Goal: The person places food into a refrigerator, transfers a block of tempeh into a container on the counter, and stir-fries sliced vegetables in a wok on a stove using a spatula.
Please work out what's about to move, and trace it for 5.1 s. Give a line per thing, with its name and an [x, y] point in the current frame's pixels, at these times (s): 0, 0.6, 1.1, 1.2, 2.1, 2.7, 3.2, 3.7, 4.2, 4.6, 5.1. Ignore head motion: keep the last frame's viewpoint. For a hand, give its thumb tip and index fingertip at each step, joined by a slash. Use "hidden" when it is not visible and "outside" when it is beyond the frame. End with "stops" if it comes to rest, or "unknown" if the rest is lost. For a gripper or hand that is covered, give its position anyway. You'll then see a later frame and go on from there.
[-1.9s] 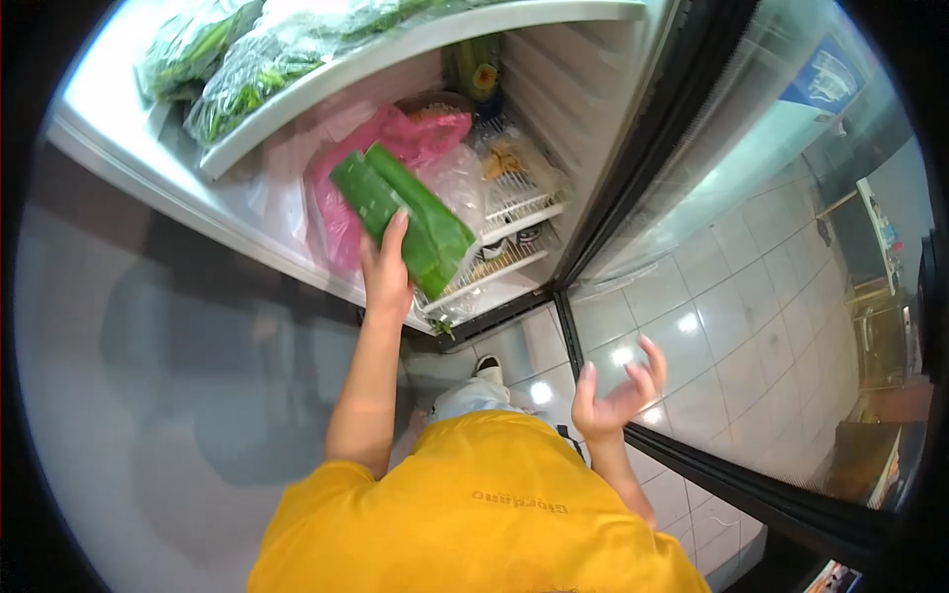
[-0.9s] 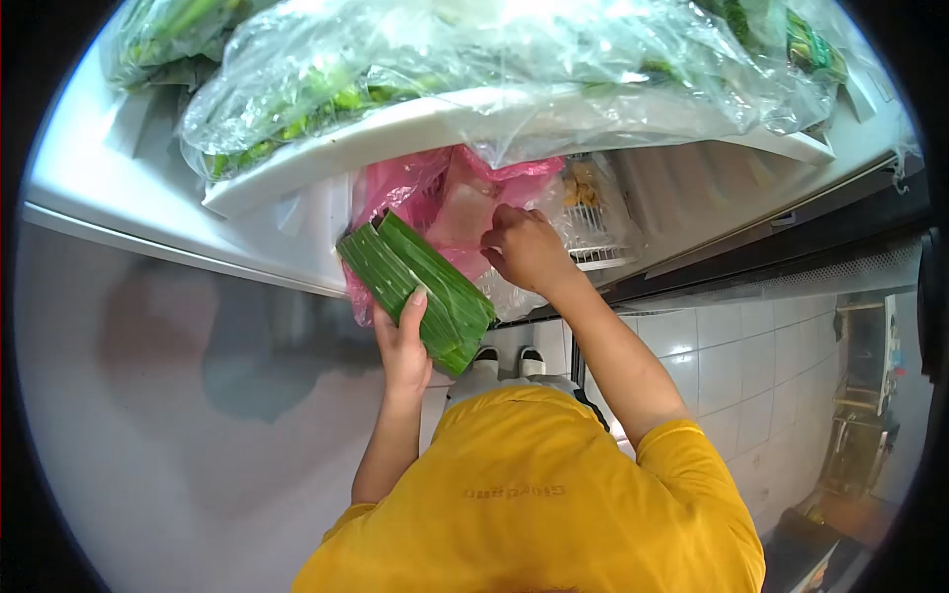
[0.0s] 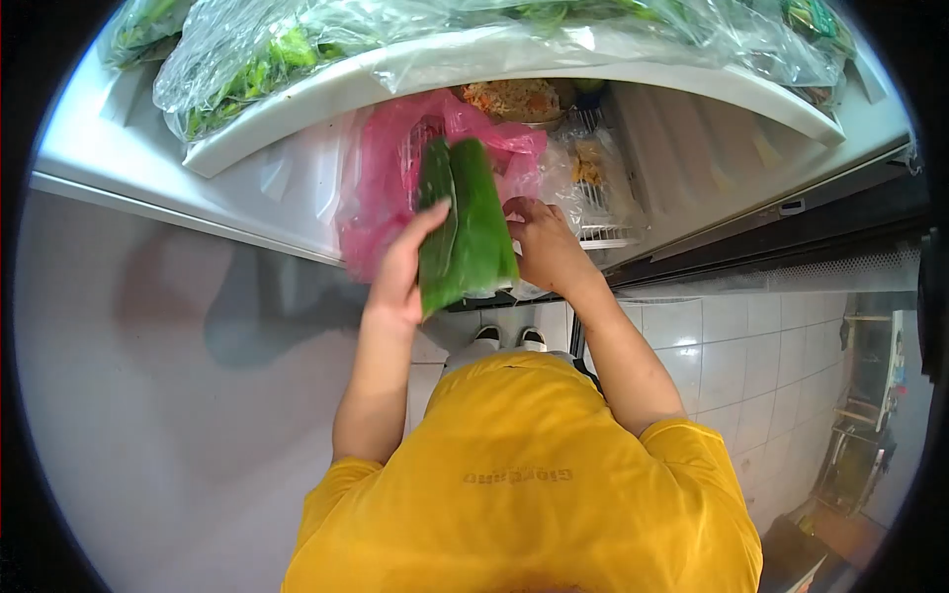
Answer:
folded green banana leaf: [466, 225] [433, 164] [429, 158] [429, 156] [427, 145] stops
pink plastic bag: [415, 175] [426, 159] [426, 158] [427, 156] [423, 168] stops
clear plastic bag: [541, 222] [510, 250] [510, 250] [510, 250] [529, 222] [522, 173] [533, 191] stops
glass refrigerator door: [749, 371] [749, 371] [749, 371] [749, 371] [749, 371] [749, 371] [749, 371] [749, 371] [758, 444] [812, 394] [632, 147]
left hand: [440, 209]/[466, 204] [422, 145]/[415, 151] [416, 139]/[412, 140] [416, 137]/[412, 137] [462, 211]/[435, 189] [455, 243]/[455, 229] [448, 289]/[441, 292] [523, 383]/[517, 378] [542, 488]/[556, 476] [416, 510]/[455, 495] [237, 498]/[271, 491]
right hand: [501, 249]/[508, 239] [462, 209]/[478, 182] [459, 205]/[472, 184] [467, 199]/[476, 180] [533, 234]/[567, 206] [520, 174]/[524, 170] [579, 256]/[571, 252] [641, 577]/outside outside outside/[626, 579] [444, 589]/[450, 567]

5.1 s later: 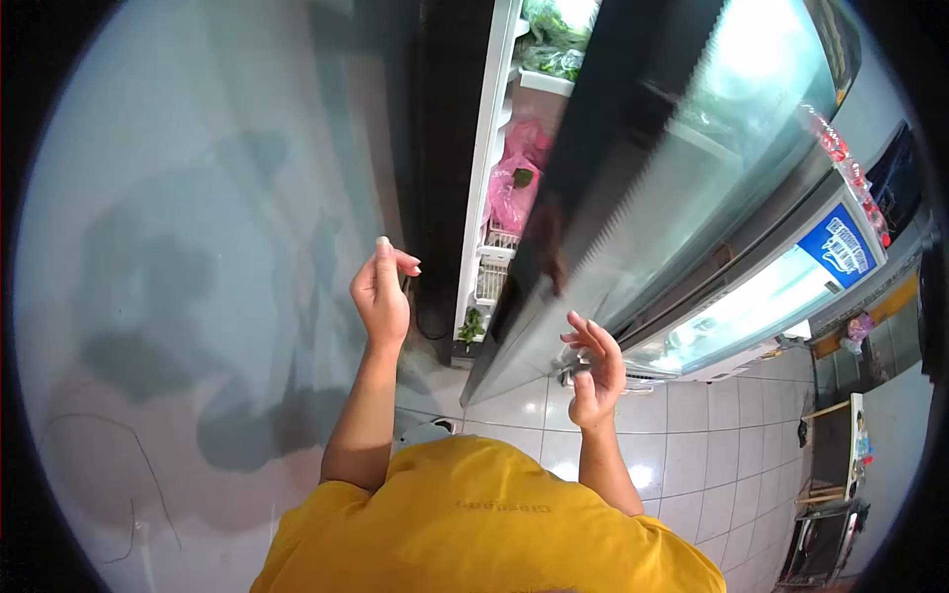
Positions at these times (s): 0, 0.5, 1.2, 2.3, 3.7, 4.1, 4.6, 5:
glass refrigerator door: [645, 185] [575, 206] [575, 206] hidden hidden hidden hidden hidden
left hand: [380, 244]/[412, 264] [569, 267]/[579, 298] [776, 413]/[770, 417] outside unknown
right hand: [578, 369]/[593, 321] [683, 400]/[690, 393] [756, 520]/[762, 525] unknown

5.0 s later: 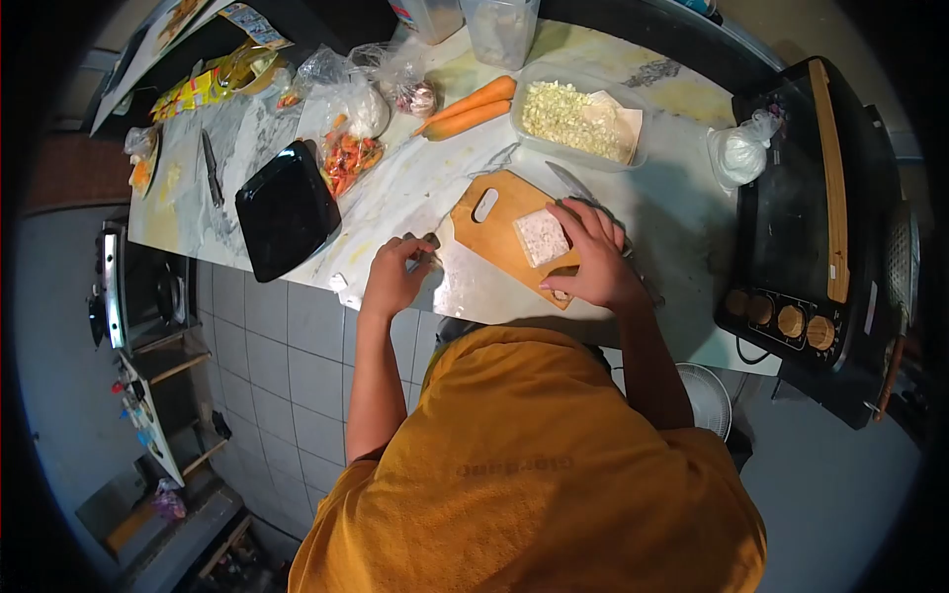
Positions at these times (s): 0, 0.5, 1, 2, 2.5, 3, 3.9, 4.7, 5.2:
white block of tempeh: [541, 237] [542, 236] [542, 236] [542, 236] [543, 237] [566, 213] [566, 101] [586, 65] [586, 65]
clear container of chopped food: [580, 120] [580, 120] [580, 120] [580, 120] [580, 120] [580, 120] [580, 120] [594, 101] [613, 67]
left hand: [428, 266]/[428, 252] [431, 266]/[429, 255] [439, 265]/[428, 260] [502, 162]/[497, 156] [457, 169]/[453, 167] [440, 206]/[441, 199] [441, 225]/[436, 220] [428, 210]/[424, 209] [389, 258]/[397, 271]
right hand: [552, 284]/[555, 209] [556, 283]/[556, 211] [567, 278]/[579, 216] [594, 270]/[617, 218] [563, 267]/[546, 209] [574, 243]/[572, 189] [564, 121]/[585, 74] [649, 127]/[639, 143] [565, 140]/[562, 152]

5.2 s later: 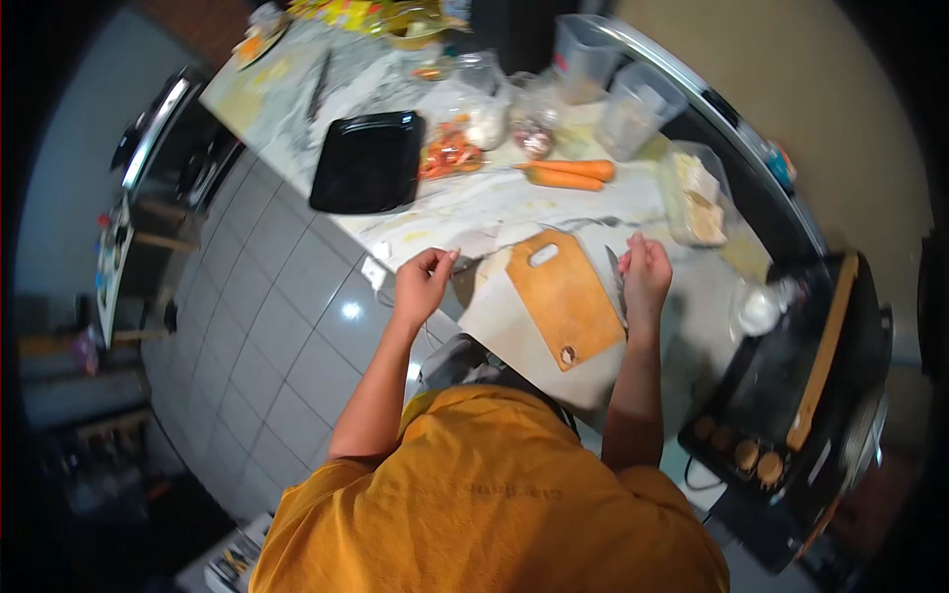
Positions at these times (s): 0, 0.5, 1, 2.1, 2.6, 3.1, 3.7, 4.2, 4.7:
slotted metal spatula: hidden hidden hidden [146, 124] [146, 124] [146, 124] [121, 128] [120, 143] [119, 145]
left hand: [454, 253]/[451, 268] [302, 330]/[311, 355] [165, 401]/[173, 417] [118, 213]/[121, 216] [114, 177]/[116, 179] [108, 169]/[110, 169] [103, 179]/[105, 179] stops
right hand: [638, 235]/[630, 244] [399, 266]/[397, 254] [162, 343]/[167, 347] [136, 167]/[140, 165] [137, 133]/[140, 130] [144, 129]/[150, 121] [120, 124]/[124, 122] [118, 136]/[119, 134] [117, 137]/[119, 135]

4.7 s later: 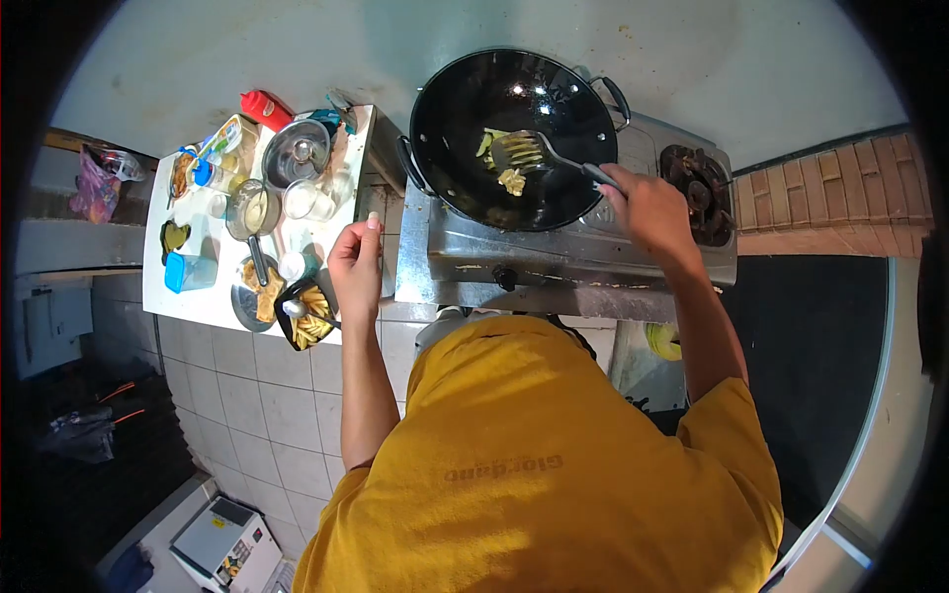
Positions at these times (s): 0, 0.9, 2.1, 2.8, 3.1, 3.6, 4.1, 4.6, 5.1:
slotted metal spatula: [549, 157] [546, 170] [560, 176] [545, 181] [530, 184] [525, 184] [532, 184] [535, 189] [542, 186]
right hand: [606, 188]/[609, 172] [606, 191]/[606, 180] [616, 200]/[618, 190] [595, 200]/[601, 196] [589, 189]/[597, 184] [581, 188]/[589, 184] [592, 186]/[597, 175] [596, 181]/[598, 175] [601, 184]/[600, 175]

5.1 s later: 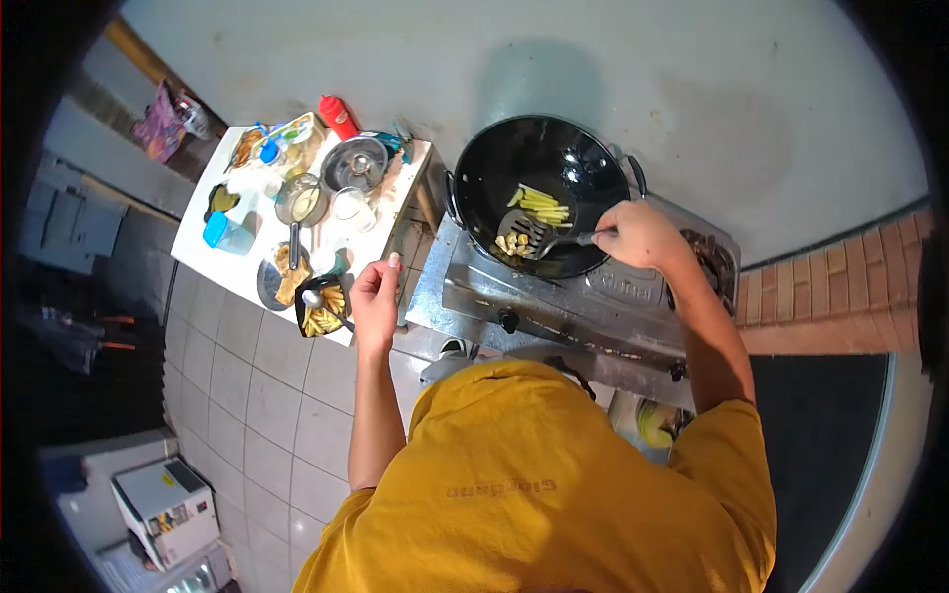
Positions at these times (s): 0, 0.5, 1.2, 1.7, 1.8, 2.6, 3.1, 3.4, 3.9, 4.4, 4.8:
slotted metal spatula: [555, 239] [550, 244] [528, 252] [538, 245] [537, 247] [538, 244] [532, 230] [520, 232] [525, 243] [509, 247] [525, 218]
left hand: [394, 261]/[402, 271] [379, 325]/[390, 335] [309, 329]/[317, 340] [334, 297]/[340, 309] [341, 290]/[348, 301] [370, 269]/[378, 282] [376, 271]/[383, 283] [375, 276]/[382, 288] [361, 285]/[369, 298] [334, 307]/[343, 317] [324, 319]/[332, 330]
right hand: [602, 241]/[604, 234] [599, 242]/[602, 239] [574, 249]/[584, 242] [582, 237]/[594, 228] [581, 236]/[592, 226] [590, 239]/[599, 237] [575, 236]/[582, 234] [573, 241]/[580, 242] [572, 249]/[584, 245] [562, 251]/[572, 259] [597, 237]/[609, 248]

